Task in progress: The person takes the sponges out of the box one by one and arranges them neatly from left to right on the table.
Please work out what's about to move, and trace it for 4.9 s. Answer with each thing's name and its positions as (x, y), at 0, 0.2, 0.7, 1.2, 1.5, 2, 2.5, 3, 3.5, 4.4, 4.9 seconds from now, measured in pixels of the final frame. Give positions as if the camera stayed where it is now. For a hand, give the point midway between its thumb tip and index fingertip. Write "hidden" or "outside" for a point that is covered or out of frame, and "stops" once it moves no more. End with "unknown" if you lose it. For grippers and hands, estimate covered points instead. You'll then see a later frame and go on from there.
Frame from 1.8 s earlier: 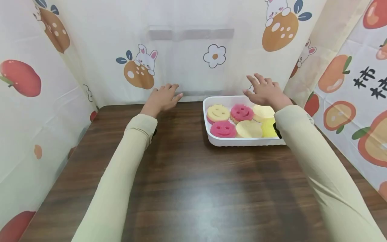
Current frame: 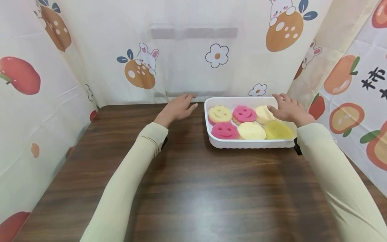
left hand: (196, 101) (197, 102) (202, 102) (204, 103) (206, 101) (210, 102) (210, 102) (213, 103) (216, 102) (222, 106) (225, 110)
right hand: (271, 100) (274, 102) (281, 104) (284, 107) (286, 109) (287, 110) (289, 110) (292, 113) stops

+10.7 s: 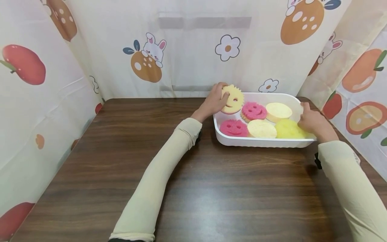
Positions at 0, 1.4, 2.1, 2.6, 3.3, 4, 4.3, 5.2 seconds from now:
yellow and pink smiley sponge: (232, 99) (221, 93) (213, 96) (211, 97) (202, 99) (190, 100) (183, 102) (169, 107)
left hand: (228, 88) (215, 82) (211, 84) (207, 85) (198, 87) (185, 88) (179, 90) (164, 94)

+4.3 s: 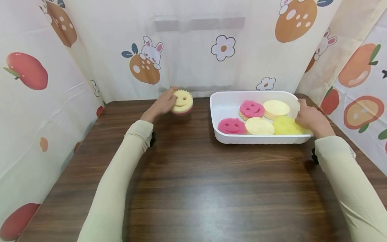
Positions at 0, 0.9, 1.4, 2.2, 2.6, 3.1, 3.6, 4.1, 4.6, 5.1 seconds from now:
yellow and pink smiley sponge: (181, 102) (168, 107) (161, 110) (150, 111) (146, 112) (141, 114) stops
left hand: (177, 91) (162, 95) (156, 98) (143, 99) (139, 101) (133, 103) (131, 104) stops

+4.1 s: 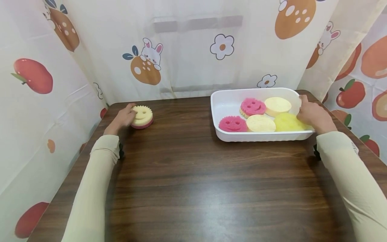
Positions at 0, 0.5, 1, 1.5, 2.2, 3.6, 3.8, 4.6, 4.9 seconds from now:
left hand: (134, 106) (134, 106) (135, 107) (134, 108) (134, 106) (138, 102) (139, 101) (152, 98) (158, 97)

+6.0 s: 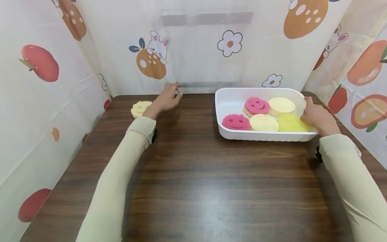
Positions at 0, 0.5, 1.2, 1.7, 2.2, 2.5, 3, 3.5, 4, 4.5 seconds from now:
left hand: (181, 89) (188, 89) (202, 90) (209, 91) (214, 92) (218, 94) (223, 95) (229, 97) (236, 99) (241, 103)

